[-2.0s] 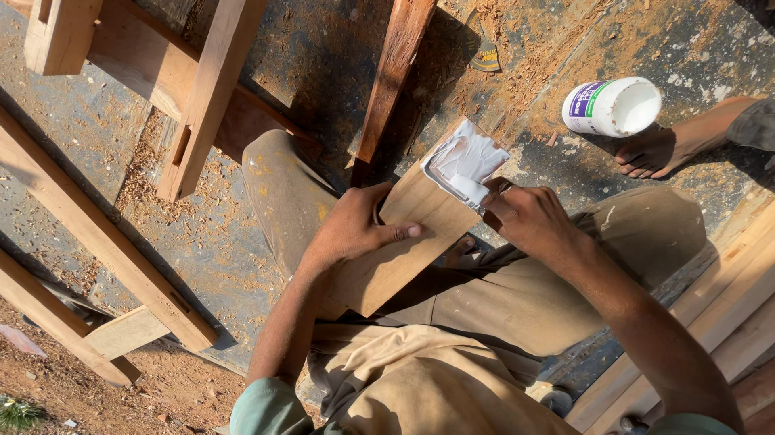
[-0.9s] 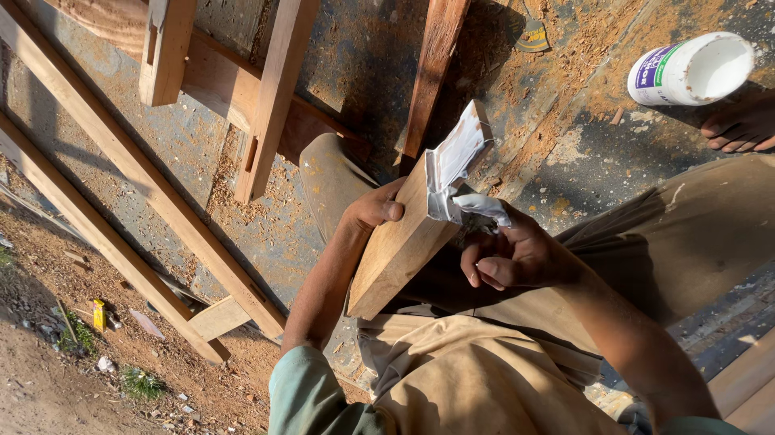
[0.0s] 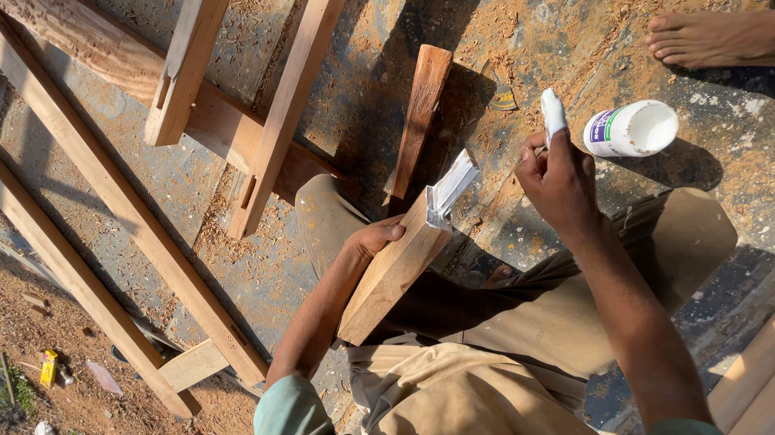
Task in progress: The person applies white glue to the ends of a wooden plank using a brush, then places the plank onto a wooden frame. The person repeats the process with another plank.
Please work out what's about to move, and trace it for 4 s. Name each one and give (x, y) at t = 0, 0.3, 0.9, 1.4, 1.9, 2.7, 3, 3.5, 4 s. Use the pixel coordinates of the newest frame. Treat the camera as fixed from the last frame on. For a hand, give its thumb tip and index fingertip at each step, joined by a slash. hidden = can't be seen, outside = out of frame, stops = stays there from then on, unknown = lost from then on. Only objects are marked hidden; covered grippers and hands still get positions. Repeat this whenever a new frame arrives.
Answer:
short wooden plank with tenon ends: (400, 259) (422, 263) (432, 258) (427, 262) (441, 266) (445, 287) (446, 292) (443, 286) (414, 253)
left hand: (399, 226)/(427, 220) (424, 248)/(418, 217) (456, 257)/(427, 230) (425, 253)/(435, 225) (433, 248)/(458, 234) (427, 255)/(463, 255) (436, 252)/(461, 268) (429, 247)/(454, 256) (441, 268)/(416, 210)
right hand: (520, 158)/(529, 129) (501, 224)/(531, 171) (525, 204)/(489, 191) (539, 208)/(579, 156) (542, 256)/(523, 222) (614, 204)/(619, 193) (563, 252)/(555, 226) (566, 228)/(567, 212) (526, 241)/(524, 214)

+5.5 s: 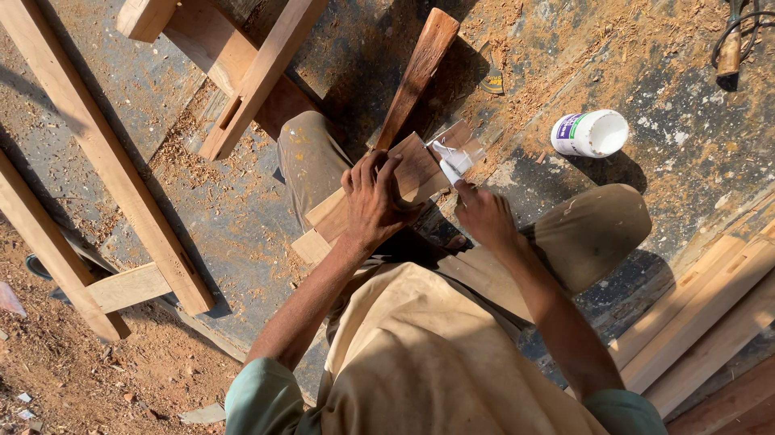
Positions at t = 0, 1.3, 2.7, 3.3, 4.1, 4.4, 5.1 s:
short wooden plank with tenon ends: (385, 191) (386, 179) (383, 209) (400, 183) (403, 148) stops
white glue jar with purple and green label: (590, 134) (603, 117) (478, 154) (503, 140) (502, 129) stops
left hand: (421, 207)/(397, 154) (419, 193)/(387, 141) (444, 201)/(436, 148) (436, 203)/(435, 154) (432, 162)/(424, 113) (435, 159)/(429, 107) (434, 164)/(430, 110)
right hand: (466, 203)/(462, 181) (591, 145)/(618, 125) (483, 165)/(476, 138) (490, 163)/(486, 145) (497, 155)/(492, 150) (506, 157)/(505, 145) (480, 160)/(489, 128)

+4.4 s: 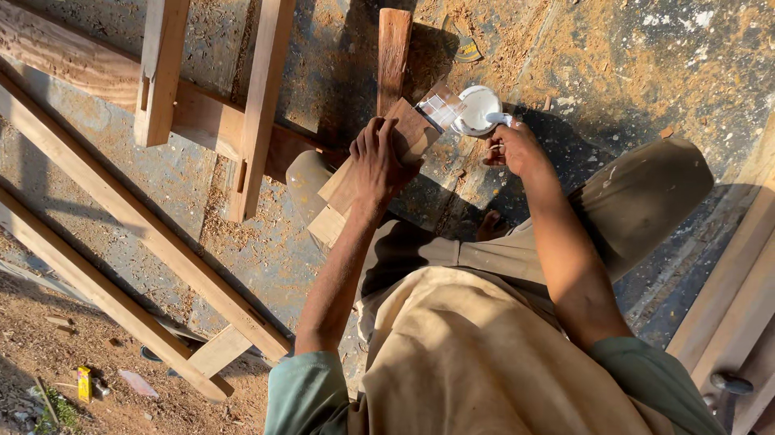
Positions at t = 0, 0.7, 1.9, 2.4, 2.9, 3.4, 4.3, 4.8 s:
short wooden plank with tenon ends: (381, 161) (380, 166) (381, 163) (383, 160) (384, 158) (386, 156) (369, 145) (379, 172)
left hand: (418, 162)/(391, 117) (418, 166)/(393, 119) (417, 170)/(397, 130) (419, 168)/(395, 130) (421, 174)/(394, 136) (419, 177)/(395, 138) (404, 159)/(360, 131) (355, 194)/(351, 118)
right hand: (496, 136)/(493, 125) (468, 148)/(468, 115) (454, 150)/(440, 119) (475, 153)/(464, 124) (491, 98)/(461, 86) (492, 116)/(469, 109) (471, 188)/(473, 150) (450, 143)/(447, 103)

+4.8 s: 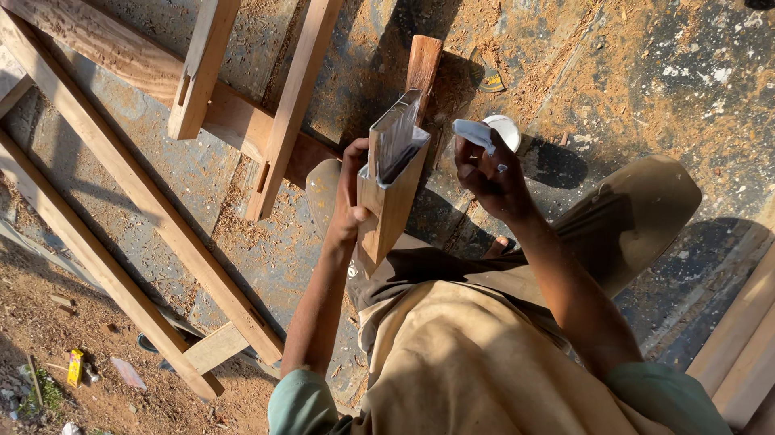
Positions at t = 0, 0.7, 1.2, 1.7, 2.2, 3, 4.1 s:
short wooden plank with tenon ends: (391, 193) (413, 182) (410, 172) (418, 204) (409, 227) (420, 233) (368, 151)
left hand: (367, 214)/(368, 138) (408, 201)/(374, 127) (411, 191)/(366, 125) (383, 185)/(422, 174) (386, 184)/(424, 172) (393, 206)/(435, 196) (335, 169)/(363, 136)
right hand: (463, 170)/(463, 131) (477, 184)/(465, 129) (485, 184)/(480, 121) (514, 104)/(488, 98) (490, 161)/(481, 146) (587, 277)/(558, 243) (456, 159)/(498, 76)

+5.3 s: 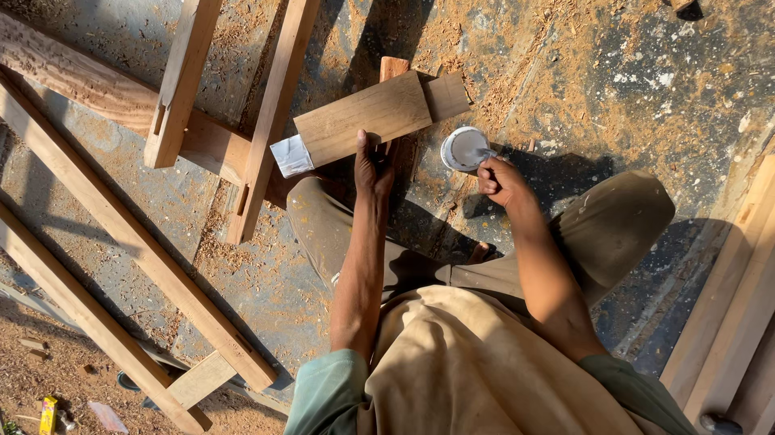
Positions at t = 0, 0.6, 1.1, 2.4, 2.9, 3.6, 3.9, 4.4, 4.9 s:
short wooden plank with tenon ends: (366, 118) (384, 114) (390, 118) (377, 125) (361, 122) (338, 94) (340, 86) (328, 83) (378, 81)
left hand: (358, 134)/(369, 128) (380, 127)/(390, 126) (385, 130)/(396, 127) (369, 143)/(379, 136) (346, 127)/(361, 123) (321, 101)/(343, 103) (322, 97)/(345, 94) (304, 89)/(324, 83) (350, 52)/(366, 62)
right hand: (480, 162)/(477, 159) (480, 150)/(486, 121) (458, 157)/(471, 114) (486, 150)/(476, 130) (493, 155)/(477, 122) (481, 181)/(468, 137) (461, 190)/(448, 217) (448, 193)/(436, 145) (447, 177)/(413, 162)

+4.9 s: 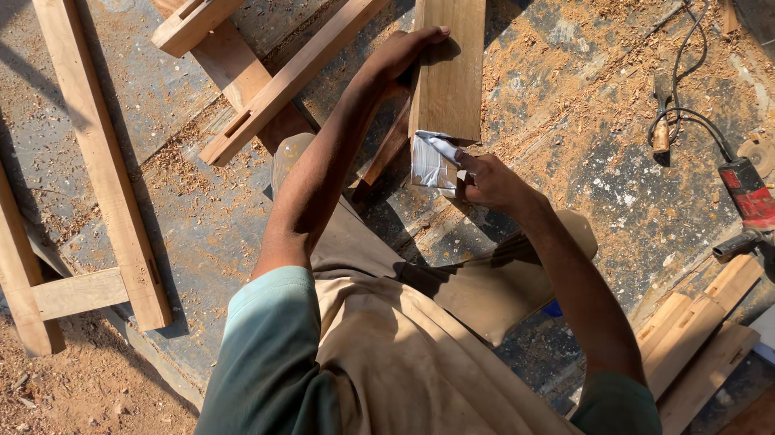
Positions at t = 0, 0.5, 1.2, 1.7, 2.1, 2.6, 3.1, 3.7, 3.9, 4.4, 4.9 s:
short wooden plank with tenon ends: (448, 73) (452, 50) (424, 51) (404, 69) (403, 78) (400, 79) (388, 85) (378, 71) (373, 73) (386, 80) (382, 81)
left hand: (443, 32)/(444, 52) (449, 40)/(440, 57) (411, 46)/(416, 61) (384, 79)/(397, 77) (390, 88)/(395, 86) (386, 91)/(391, 96) (385, 98)/(380, 88) (370, 92)/(363, 83) (366, 87)/(367, 78) (372, 96)/(378, 84) (373, 94)/(378, 91)
right hand: (463, 187)/(441, 159) (445, 202)/(475, 163) (470, 180)/(487, 157) (461, 170)/(504, 132) (467, 157)/(501, 126) (511, 150)/(525, 120) (465, 168)/(494, 138) (487, 162)/(521, 137) (482, 166)/(504, 133) (457, 161)/(471, 132) (465, 159)/(487, 128)

